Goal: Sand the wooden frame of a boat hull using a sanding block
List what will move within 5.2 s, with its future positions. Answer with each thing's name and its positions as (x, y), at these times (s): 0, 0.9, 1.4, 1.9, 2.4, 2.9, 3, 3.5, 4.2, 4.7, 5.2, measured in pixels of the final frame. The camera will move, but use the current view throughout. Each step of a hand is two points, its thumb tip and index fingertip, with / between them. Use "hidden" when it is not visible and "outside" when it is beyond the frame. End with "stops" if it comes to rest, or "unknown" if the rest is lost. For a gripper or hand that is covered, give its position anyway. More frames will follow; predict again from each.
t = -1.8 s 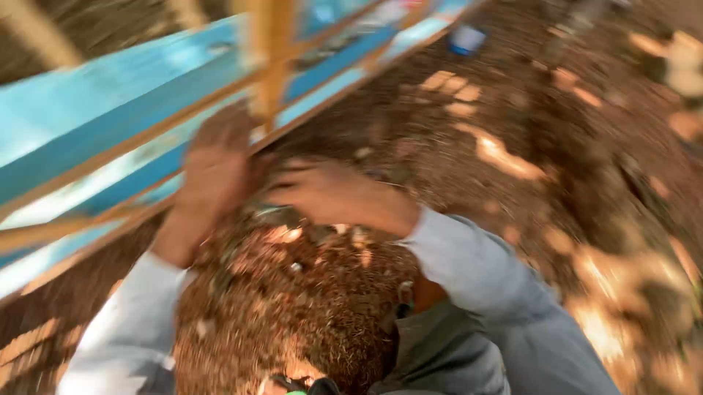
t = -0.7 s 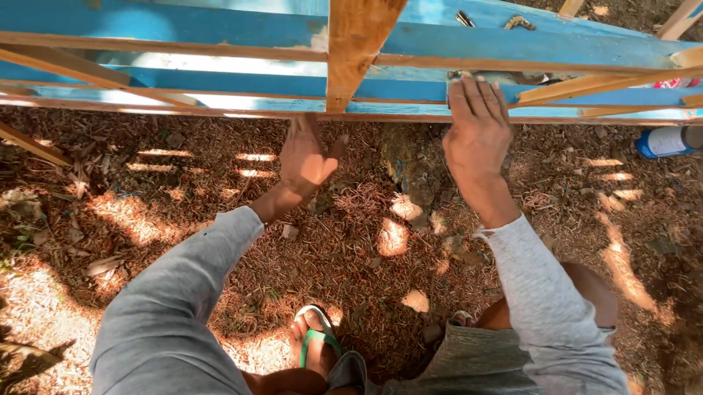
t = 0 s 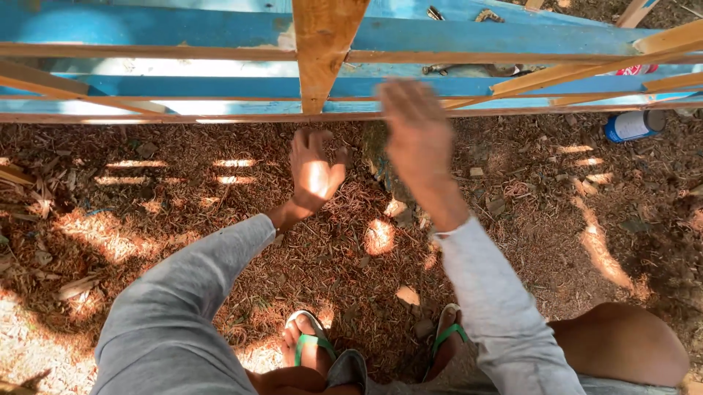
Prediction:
dark gray sanding block: hidden hidden (448, 82) (451, 93) (447, 78) (445, 93) (442, 142) (495, 144) (475, 131) (491, 102) (498, 102)
left hand: (341, 150)/(326, 130) (372, 112)/(370, 82) (387, 112)/(381, 73) (378, 109)/(381, 74) (385, 100)/(376, 75) (392, 107)/(377, 70) (398, 110)/(380, 72) (478, 111)/(486, 118) (413, 147)/(415, 149) (640, 164)/(617, 142) outside
right hand: (397, 107)/(381, 91) (439, 101)/(431, 78) (456, 101)/(456, 74) (468, 109)/(460, 82) (461, 106)/(450, 72) (460, 113)/(448, 92) (470, 149)/(450, 140) (512, 138)/(500, 133) (485, 131)/(488, 124) (480, 108)/(511, 93) (487, 111)/(516, 90)

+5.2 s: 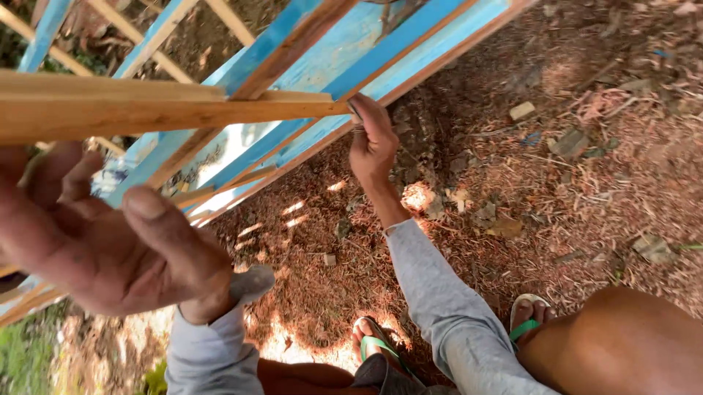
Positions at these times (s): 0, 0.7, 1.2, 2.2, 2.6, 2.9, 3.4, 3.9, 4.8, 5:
dark gray sanding block: (355, 113) (389, 120) (326, 121) (321, 127) (350, 150) (359, 145) (380, 159) (349, 166) (394, 147) (401, 145)
left hand: (128, 199)/outside (39, 148)/outside (45, 134)/(5, 167) (100, 279)/(49, 238) (211, 218)/(145, 210) (217, 195)/(173, 171) (199, 255)/(190, 248) (60, 275)/(74, 247) (153, 250)/(185, 246) (161, 242)/(137, 236)
right hand: (361, 121)/(353, 97) (389, 122)/(390, 106) (333, 125)/(325, 99) (331, 137)/(321, 113) (365, 148)/(363, 128) (372, 143)/(372, 125) (390, 152)/(393, 137) (358, 161)/(366, 146) (399, 148)/(413, 124) (405, 145)/(420, 121)

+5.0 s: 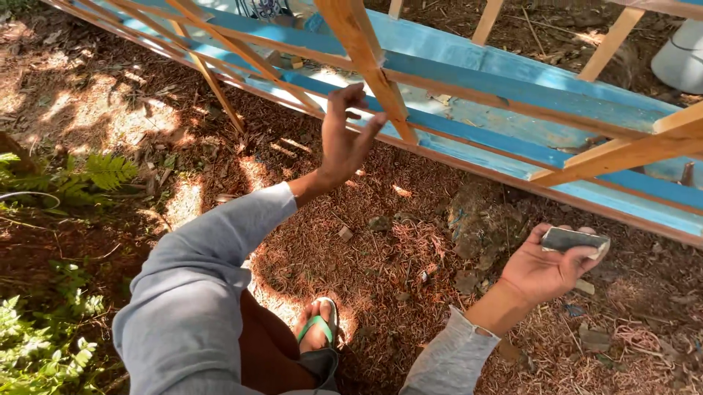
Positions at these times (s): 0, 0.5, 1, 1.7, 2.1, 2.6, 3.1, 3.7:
dark gray sanding block: (574, 241) (578, 243) (582, 244) (646, 312) (640, 318) (631, 303) (616, 285) (420, 202)
left hand: (384, 116)/(360, 87) (400, 94)/(389, 90) (403, 94)/(397, 94) (383, 93)/(388, 88) (387, 92)/(390, 93) (406, 102)/(396, 104) (318, 105)/(335, 104) (414, 213)/(428, 186)
right hand: (587, 247)/(607, 243) (593, 249)/(612, 246) (593, 249)/(614, 246) (658, 326)/(669, 323) (652, 331)/(671, 335) (642, 315)/(656, 319) (631, 300)/(645, 295) (438, 209)/(441, 194)

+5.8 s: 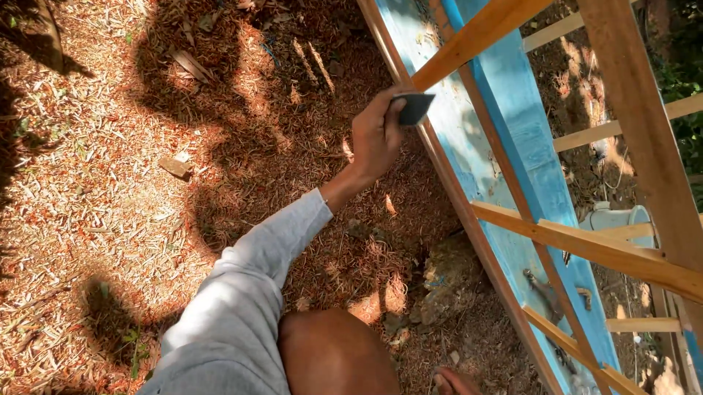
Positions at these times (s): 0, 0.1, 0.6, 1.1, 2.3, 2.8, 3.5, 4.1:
dark gray sanding block: (412, 108) (424, 162) (406, 205) (445, 160) (417, 107) (418, 103) (420, 104) (414, 99)
left hand: (401, 105)/(407, 88) (412, 152)/(424, 145) (373, 207)/(378, 185) (389, 90)/(404, 56) (420, 84)/(416, 67) (420, 83)/(416, 66) (415, 87)/(406, 70) (411, 85)/(402, 70)
right hand: (437, 379)/(433, 368) (433, 365)/(430, 354) (406, 210)/(411, 186) (449, 172)/(454, 151) (413, 118)/(426, 99) (424, 125)/(429, 94) (417, 114)/(426, 96) (415, 96)/(421, 77)

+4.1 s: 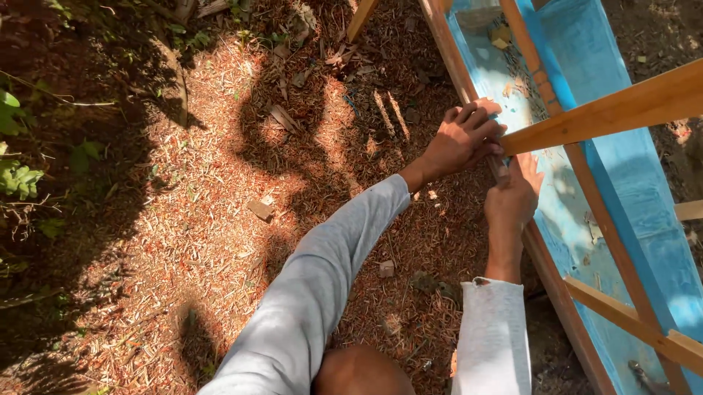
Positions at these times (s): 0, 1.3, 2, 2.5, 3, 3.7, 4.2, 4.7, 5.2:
dark gray sanding block: (506, 163) hidden (509, 167) (505, 180) (507, 172) (507, 178) (509, 164) (510, 161) (511, 173)
left hand: (504, 151)/(495, 134) (506, 148)/(508, 131) (504, 154)/(511, 132) (506, 156)/(512, 131) (504, 153)/(510, 130) (506, 157)/(507, 136) (509, 154)/(510, 137) (507, 154)/(502, 139) (505, 154)/(506, 133)
right hand: (508, 162)/(516, 141) (517, 170)/(514, 163) (513, 172)/(515, 158) (504, 198)/(521, 166) (508, 191)/(518, 162) (504, 189)/(520, 165) (509, 162)/(522, 146) (507, 162)/(520, 148) (507, 185)/(512, 171)

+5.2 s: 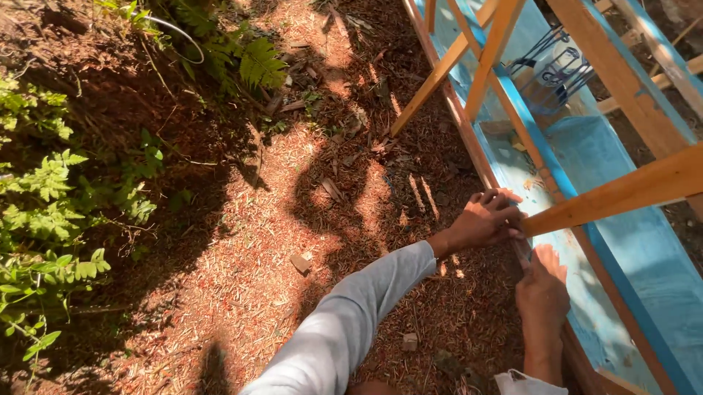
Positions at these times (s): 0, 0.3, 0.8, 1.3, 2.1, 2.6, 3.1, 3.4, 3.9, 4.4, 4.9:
dark gray sanding block: (530, 254) (531, 260) (533, 271) (543, 297) (550, 305) (567, 330) stops
left hand: (521, 234)/(522, 216) (518, 233)/(521, 220) (536, 241)/(521, 230) (522, 235)/(511, 222) (534, 243)/(518, 224) (539, 242)/(523, 226) (529, 241)/(520, 227) (531, 238)/(520, 227) (516, 237)/(515, 223) (520, 241)/(515, 227) (528, 237)/(517, 224)
right hand: (527, 266)/(531, 253) (533, 281)/(520, 278) (529, 281)/(523, 275) (542, 313)/(558, 290) (545, 320)/(561, 298) (554, 330)/(583, 332) (565, 334)/(586, 333) (561, 341)/(589, 334) (577, 327)/(583, 330) (575, 326)/(586, 324) (562, 331)/(587, 327)

